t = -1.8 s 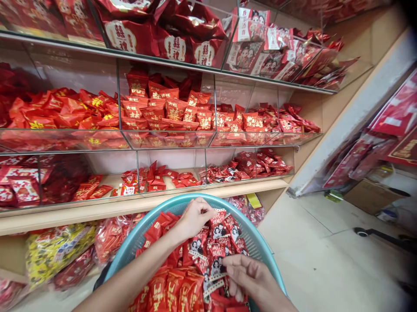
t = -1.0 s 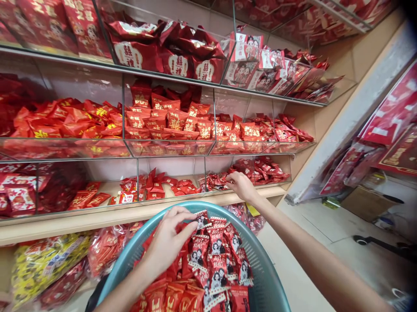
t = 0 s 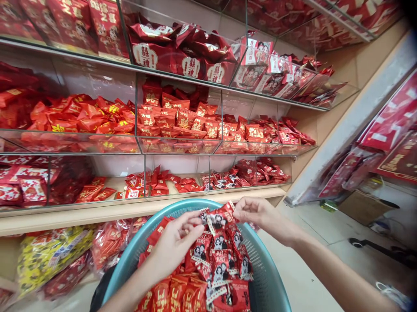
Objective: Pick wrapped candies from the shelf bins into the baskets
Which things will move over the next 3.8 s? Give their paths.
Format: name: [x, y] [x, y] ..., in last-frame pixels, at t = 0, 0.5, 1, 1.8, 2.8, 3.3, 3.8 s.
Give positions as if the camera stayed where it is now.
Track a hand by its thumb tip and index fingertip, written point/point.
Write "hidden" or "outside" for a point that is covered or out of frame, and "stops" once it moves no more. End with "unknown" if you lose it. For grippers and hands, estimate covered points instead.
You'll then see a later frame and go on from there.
red candy packet with cartoon couple: [223, 214] [233, 294] [245, 256] [240, 233] [241, 245] stops
red candy packet with cartoon couple: hidden hidden hidden hidden hidden [213, 180] [231, 175]
left hand: [202, 229]/[205, 217] outside [218, 302]/[215, 289] [168, 273]/[175, 264] unknown
right hand: [235, 213]/[237, 217] [244, 281]/[243, 282] [256, 244]/[254, 251] [236, 217]/[238, 222] [241, 224]/[236, 225] [213, 177]/[216, 181] [233, 173]/[233, 176]

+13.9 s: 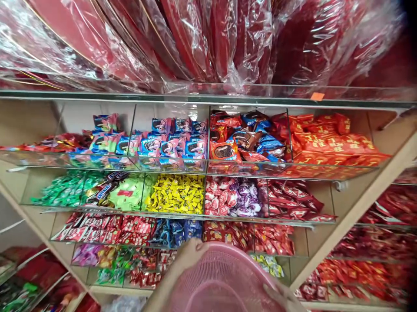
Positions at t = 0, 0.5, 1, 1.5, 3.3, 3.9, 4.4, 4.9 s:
pink plastic basket: [222, 284] [218, 296] [229, 296] [232, 285] [227, 291] [230, 291] [218, 297] outside
left hand: [208, 243]/[198, 254] [199, 248]/[188, 261] [210, 246]/[199, 258] [210, 238]/[199, 248] [210, 239]/[201, 252] [209, 239]/[200, 251] [199, 245]/[190, 261] [128, 272]/[120, 294]
right hand: [266, 283]/[257, 273] [257, 273]/[249, 266] [272, 280]/[263, 270] [257, 204]/[251, 194] unknown

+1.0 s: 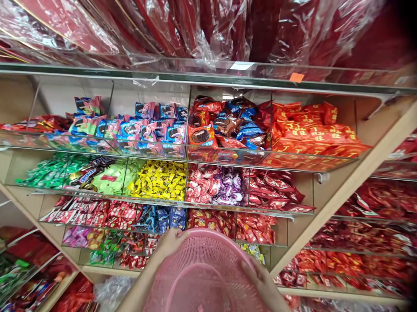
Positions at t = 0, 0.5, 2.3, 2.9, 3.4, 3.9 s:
pink plastic basket: [202, 276] [206, 266] [200, 272] [204, 272] [185, 275] [112, 300]
left hand: [190, 232]/[178, 242] [190, 224]/[179, 233] [190, 225]/[181, 237] [189, 225]/[180, 236] [177, 230]/[168, 245] [106, 252]/[98, 272]
right hand: [243, 262]/[237, 254] [232, 192]/[228, 182] unknown

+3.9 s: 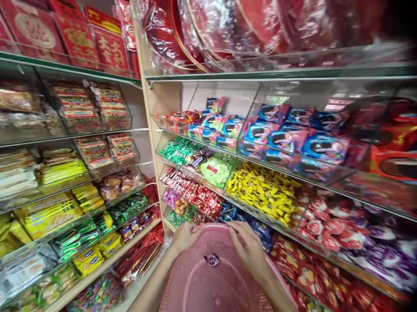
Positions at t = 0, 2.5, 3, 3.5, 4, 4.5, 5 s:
pink plastic basket: [215, 276] [194, 239] [197, 236] [187, 233] [157, 217] [147, 204] [152, 200]
left hand: [205, 226]/[196, 237] [174, 213]/[169, 222] [178, 209]/[172, 217] [174, 210]/[169, 220] [146, 196]/[143, 205] [146, 182]/[139, 188] [155, 162]/[153, 168]

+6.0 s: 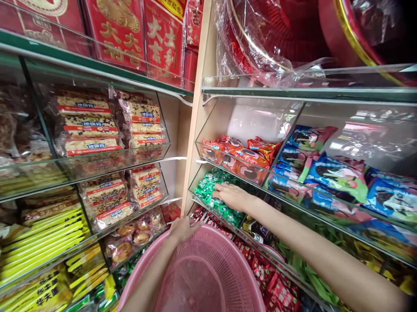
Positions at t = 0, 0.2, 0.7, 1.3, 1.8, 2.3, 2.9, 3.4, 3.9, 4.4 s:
pink plastic basket: [194, 276] [194, 277] [192, 282] [191, 298] [189, 302] [195, 289] [190, 275] stops
green wrapped candy: hidden hidden [217, 193] [190, 263] [183, 270] [185, 267] stops
left hand: [203, 221]/[192, 230] [202, 222]/[192, 231] [199, 222]/[189, 233] [197, 225]/[187, 235] [195, 229]/[187, 237] [193, 227]/[185, 238] [190, 226]/[181, 238] [189, 224]/[179, 236] stops
right hand: [222, 196]/[216, 199] [222, 197]/[218, 200] [219, 196]/[216, 192] [194, 264]/[191, 262] [189, 269]/[184, 263] [216, 197]/[208, 194] [224, 204]/[217, 198] [220, 200]/[217, 194] [217, 207]/[215, 199] [220, 203]/[217, 195]

